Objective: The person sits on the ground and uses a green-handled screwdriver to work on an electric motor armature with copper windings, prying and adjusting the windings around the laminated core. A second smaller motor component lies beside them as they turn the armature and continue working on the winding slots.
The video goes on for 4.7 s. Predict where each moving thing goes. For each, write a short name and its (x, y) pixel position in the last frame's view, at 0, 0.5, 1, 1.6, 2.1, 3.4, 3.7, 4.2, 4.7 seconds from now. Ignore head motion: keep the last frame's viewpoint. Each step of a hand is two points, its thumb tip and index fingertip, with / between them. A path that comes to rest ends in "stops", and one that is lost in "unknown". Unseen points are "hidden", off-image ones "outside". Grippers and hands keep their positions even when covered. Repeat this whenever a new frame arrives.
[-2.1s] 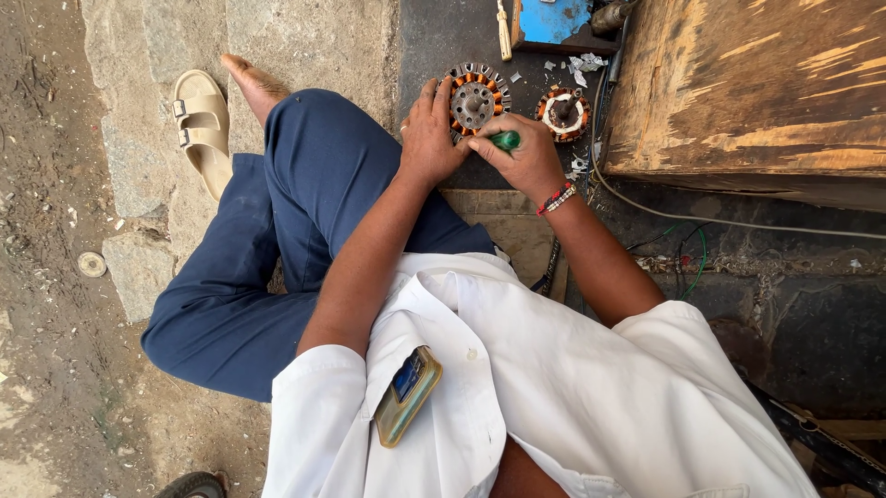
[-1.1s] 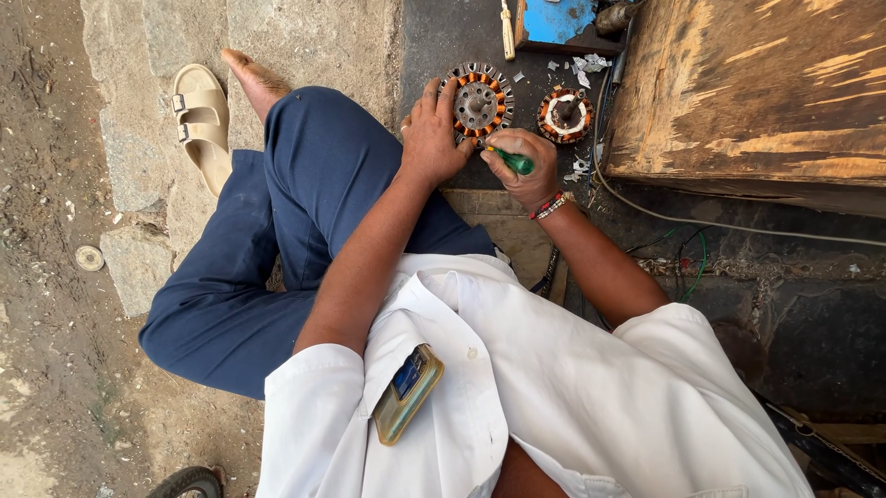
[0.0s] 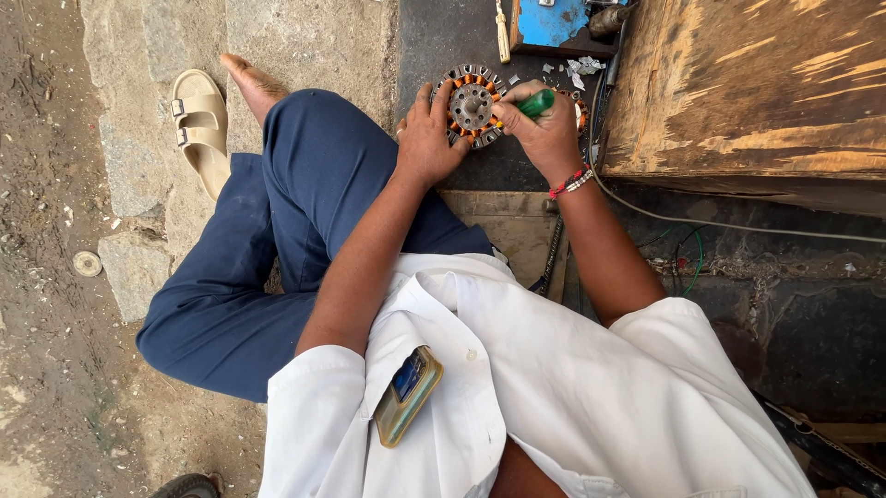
green-handled screwdriver: (521, 109) (497, 131) (482, 144) (508, 118) (525, 127) (530, 129) (532, 135) (512, 135) (486, 129)
left hand: (467, 144)/(446, 80) (472, 141)/(444, 81) (480, 147)/(446, 83) (471, 147)/(448, 81) (468, 145)/(445, 81) (463, 139)/(439, 79) (443, 118)/(422, 81) (454, 129)/(426, 88) (459, 130)/(426, 89)
right hand: (494, 107)/(501, 107) (476, 135)/(483, 132) (460, 153)/(475, 148) (485, 131)/(493, 128) (512, 122)/(511, 122) (532, 113)/(525, 118) (534, 120)/(527, 125) (496, 127)/(494, 126) (460, 132)/(474, 129)

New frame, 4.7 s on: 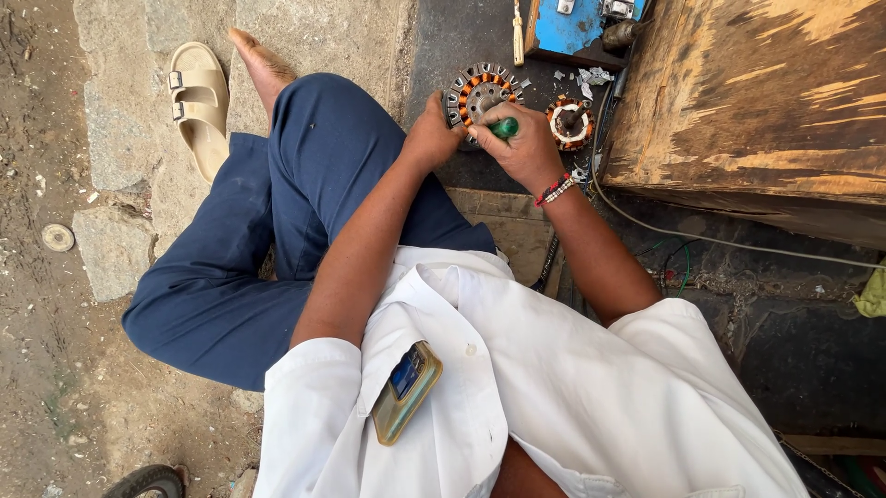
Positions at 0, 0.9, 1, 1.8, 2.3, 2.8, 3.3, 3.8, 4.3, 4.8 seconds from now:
green-handled screwdriver: (497, 129) (500, 137) (497, 141) (497, 156) (502, 134) (498, 126) (506, 122) (507, 132) (507, 146) (500, 133)
right hand: (472, 130)/(485, 128) (479, 143)/(487, 135) (478, 147)/(487, 137) (479, 156)/(485, 147) (483, 136)/(489, 129) (477, 122)/(484, 119) (485, 117)/(489, 116) (488, 131)/(492, 128) (487, 145)/(493, 142) (477, 134)/(486, 127)

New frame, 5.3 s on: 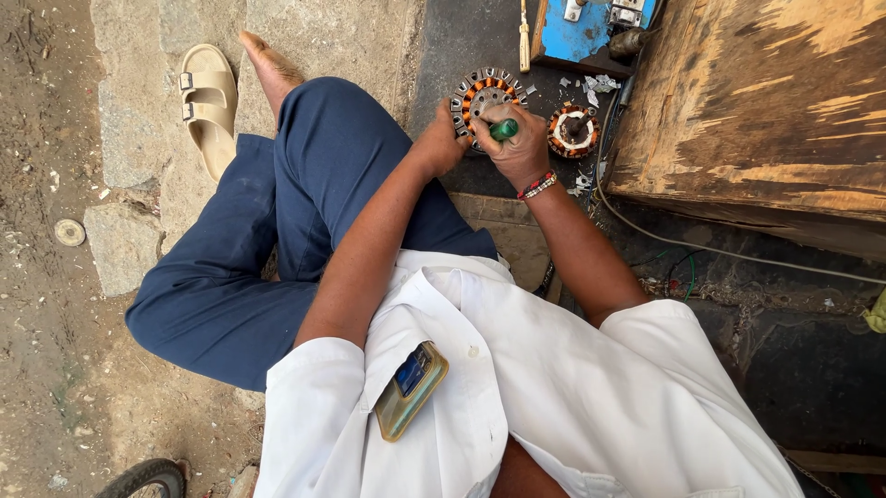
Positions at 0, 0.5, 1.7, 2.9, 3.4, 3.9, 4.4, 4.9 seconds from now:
green-handled screwdriver: (498, 131) (535, 128) (495, 123) (491, 118) (500, 139) (508, 126) (492, 107) (477, 109)
left hand: (468, 137)/(440, 92) (464, 120)/(447, 86) (466, 109)/(462, 84) (462, 114)/(459, 86) (460, 115)/(460, 84) (464, 109)/(463, 78) (464, 105)/(465, 78) (471, 103)/(468, 75)
right hand: (473, 121)/(486, 120) (518, 117)/(522, 117) (476, 126)/(483, 122) (470, 112)/(476, 108) (485, 138)/(491, 128) (488, 125)/(493, 118) (472, 108)/(477, 104) (455, 116)/(473, 93)

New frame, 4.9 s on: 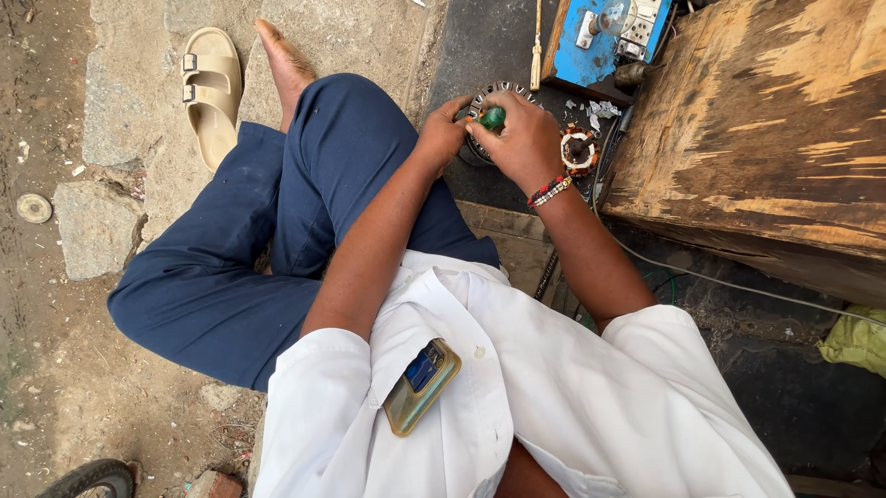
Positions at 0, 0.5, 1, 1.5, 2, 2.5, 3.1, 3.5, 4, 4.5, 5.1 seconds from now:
green-handled screwdriver: (489, 120) (492, 98) (483, 104) (484, 107) (489, 107) (490, 105) (487, 103) (492, 102) (498, 110) (504, 99) (505, 89)
left hand: (478, 115)/(477, 88) (474, 115)/(476, 91) (473, 118)/(475, 95) (468, 122)/(473, 101) (464, 124)/(472, 101) (466, 124)/(470, 99) (470, 120)/(474, 105) (467, 122)/(471, 99) (469, 121)/(468, 97) (467, 122)/(469, 96) (467, 132)/(469, 95)
right hand: (468, 125)/(486, 105) (479, 110)/(482, 104) (470, 123)/(466, 116) (472, 126)/(470, 120) (477, 126)/(472, 120) (478, 123)/(477, 117) (466, 120)/(468, 114) (469, 113)/(470, 107) (473, 122)/(478, 116) (478, 104)/(484, 104) (479, 89)/(485, 87)

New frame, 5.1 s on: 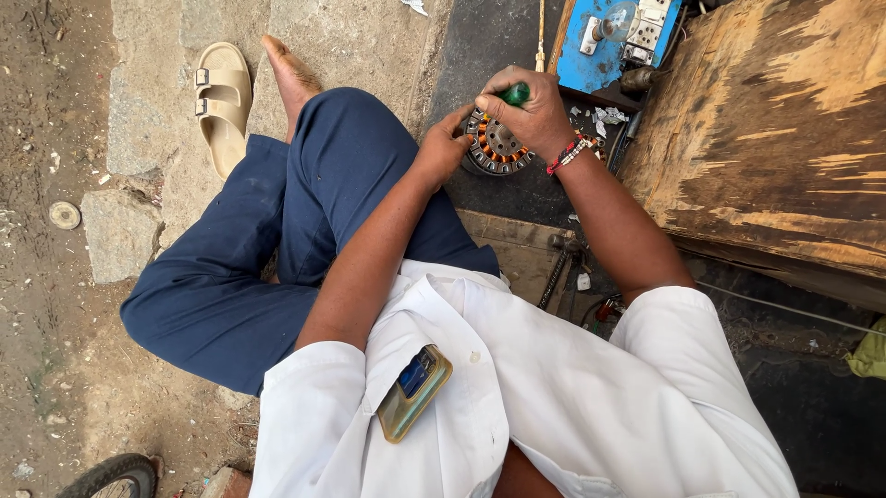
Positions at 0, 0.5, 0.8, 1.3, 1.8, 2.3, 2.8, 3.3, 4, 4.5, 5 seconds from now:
green-handled screwdriver: (505, 98) (500, 103) (506, 97) (503, 106) (498, 116) (502, 113) (498, 115) (537, 92) (496, 114) (500, 114) (516, 103)
left hand: (472, 139)/(474, 103) (472, 138)/(475, 100) (470, 140)/(475, 104) (476, 138)/(480, 102) (474, 137)/(479, 102) (472, 135)/(479, 103) (465, 143)/(473, 114) (467, 145)/(470, 115) (470, 142)/(474, 122) (474, 133)/(476, 120) (480, 129)/(483, 114)
right hand: (479, 99)/(485, 97) (474, 105)/(481, 104) (480, 93)/(487, 99) (479, 105)/(486, 106) (474, 114)/(479, 113) (478, 112)/(483, 108) (471, 116)/(473, 112) (517, 84)/(516, 84) (475, 119)/(477, 111) (490, 119)/(481, 105) (499, 103)/(493, 95)

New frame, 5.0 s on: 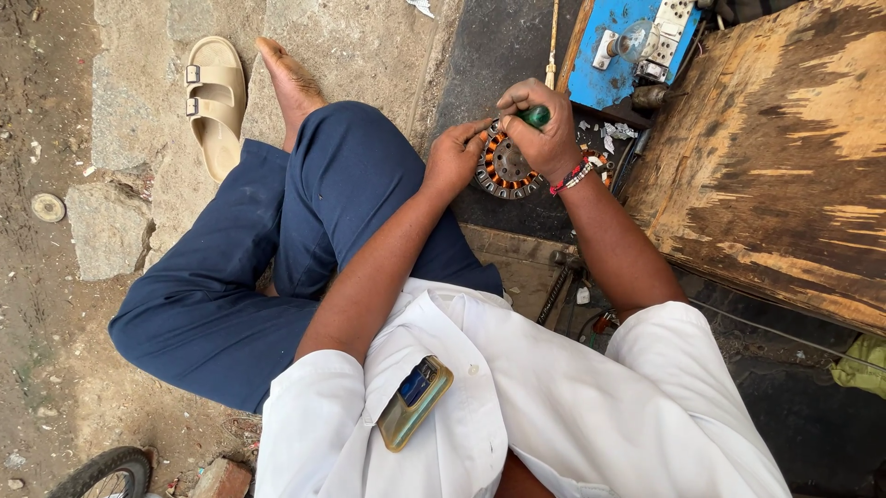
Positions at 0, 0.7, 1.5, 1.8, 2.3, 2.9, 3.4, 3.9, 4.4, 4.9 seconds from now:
green-handled screwdriver: (525, 119) (516, 126) (528, 112) (531, 107) (556, 104) (559, 104) (560, 109) (553, 106) (562, 104) (546, 98)
right hand: (507, 118)/(501, 110) (498, 128)/(496, 123) (503, 114)/(502, 111) (506, 108)/(504, 101) (558, 82)/(557, 77) (584, 76)/(585, 69) (579, 86)/(579, 80) (538, 92)/(538, 87) (559, 82)/(557, 78) (528, 88)/(521, 90)

